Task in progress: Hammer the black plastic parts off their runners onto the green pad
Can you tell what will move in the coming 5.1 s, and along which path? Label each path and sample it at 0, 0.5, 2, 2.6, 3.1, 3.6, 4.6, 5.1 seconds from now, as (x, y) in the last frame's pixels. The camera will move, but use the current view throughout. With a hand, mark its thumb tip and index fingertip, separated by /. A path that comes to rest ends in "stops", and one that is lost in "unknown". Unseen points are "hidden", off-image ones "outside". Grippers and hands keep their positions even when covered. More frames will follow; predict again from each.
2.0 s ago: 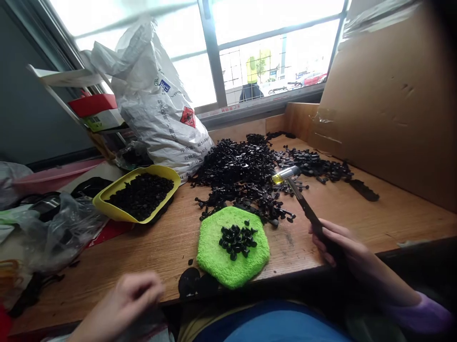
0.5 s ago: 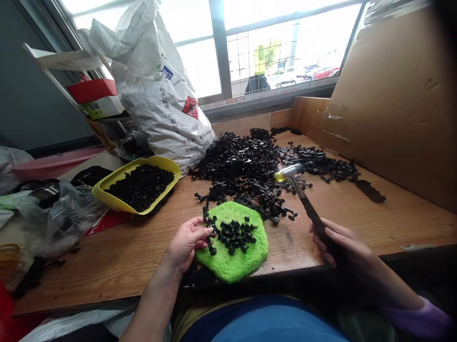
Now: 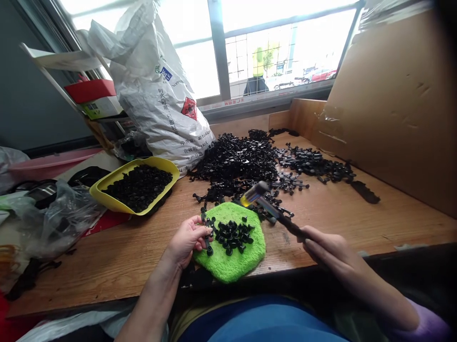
hammer with yellow tip and black handle: (284, 221) (257, 230) (275, 223) (275, 223) (271, 224) (254, 223) (297, 215) (317, 204)
left hand: (214, 229)/(208, 225) (212, 228)/(208, 226) (214, 224)/(216, 217) (213, 224)/(215, 218) (213, 224)/(215, 218) (214, 224)/(217, 221) unknown
right hand: (306, 241)/(298, 245) (281, 245)/(284, 256) (296, 238)/(284, 239) (295, 238)/(282, 237) (291, 238)/(282, 240) (276, 231)/(279, 241) (315, 232)/(310, 242) (326, 225)/(315, 230)

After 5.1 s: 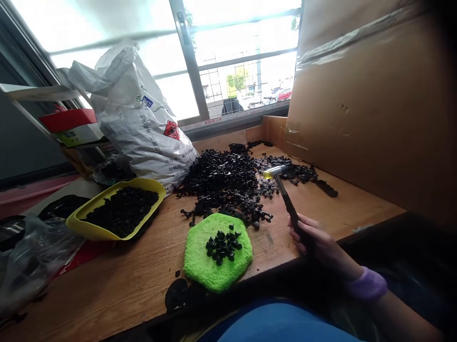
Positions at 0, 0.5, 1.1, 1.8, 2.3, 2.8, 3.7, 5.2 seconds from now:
black plastic runner with parts: hidden hidden hidden (161, 236) (161, 236) (166, 236) (147, 266) (196, 239)
small tangle of black plastic runners: (200, 209) (200, 209) (193, 208) (174, 219) stops

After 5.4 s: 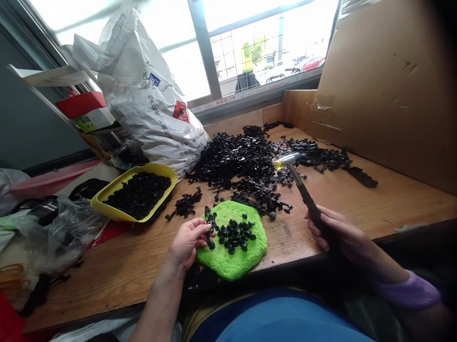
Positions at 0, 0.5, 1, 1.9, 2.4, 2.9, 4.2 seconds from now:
hammer with yellow tip and black handle: (306, 197) (303, 195) (302, 198) (251, 226) (253, 226) (259, 216) (272, 215)
black plastic runner with parts: (210, 227) (211, 227) (210, 227) (206, 228) (209, 229) (204, 228) (216, 218)
left hand: (212, 225)/(209, 224) (214, 225)/(209, 226) (213, 225)/(209, 225) (214, 226)/(207, 227) (213, 226)/(207, 228) (207, 224)/(204, 217) (225, 208)/(222, 209)
right hand: (319, 215)/(309, 218) (318, 215)/(309, 218) (315, 214)/(307, 219) (276, 235)/(279, 242) (274, 234)/(278, 242) (285, 227)/(284, 234) (290, 226)/(277, 220)

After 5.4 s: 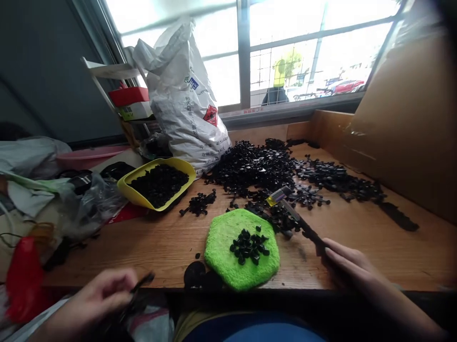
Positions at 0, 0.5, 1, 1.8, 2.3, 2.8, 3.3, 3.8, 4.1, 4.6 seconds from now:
hammer with yellow tip and black handle: (306, 228) (303, 226) (306, 226) (308, 225) (313, 229) stops
black plastic runner with parts: hidden hidden hidden (187, 191) (213, 247) (213, 247) (221, 245) (213, 246) (207, 241) (218, 228)
right hand: (325, 245)/(312, 247) (321, 246)/(317, 256) (324, 242)/(321, 253) (327, 241)/(321, 253) (326, 242)/(317, 251) stops

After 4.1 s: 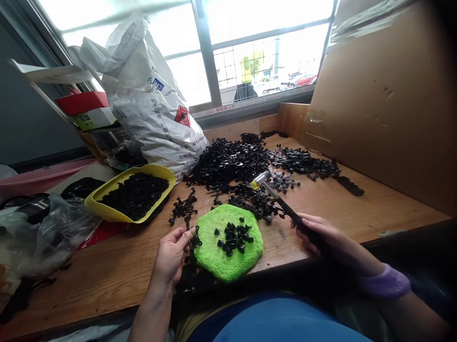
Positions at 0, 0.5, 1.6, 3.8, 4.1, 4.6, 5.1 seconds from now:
hammer with yellow tip and black handle: (288, 210) (288, 208) (258, 209) (255, 232) (295, 208) stops
black plastic runner with parts: (193, 243) (203, 228) (210, 227) (205, 259) hidden hidden hidden
left hand: (198, 230)/(194, 232) (204, 218)/(200, 219) (212, 217)/(206, 220) (204, 245)/(199, 248) unknown
right hand: (300, 218)/(291, 227) (300, 218)/(293, 227) (280, 227)/(271, 229) (280, 242)/(279, 250) (309, 223)/(310, 240) (307, 223)/(304, 234) (307, 223)/(302, 231)

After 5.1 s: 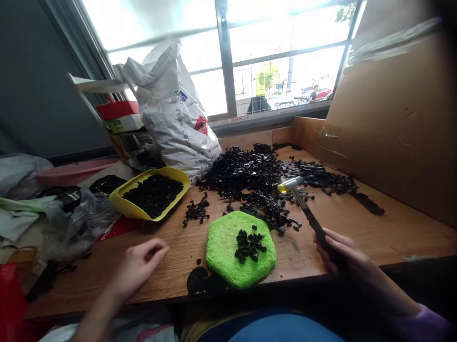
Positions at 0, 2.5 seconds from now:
right hand: (323, 236)/(318, 244) (319, 233)/(310, 238)

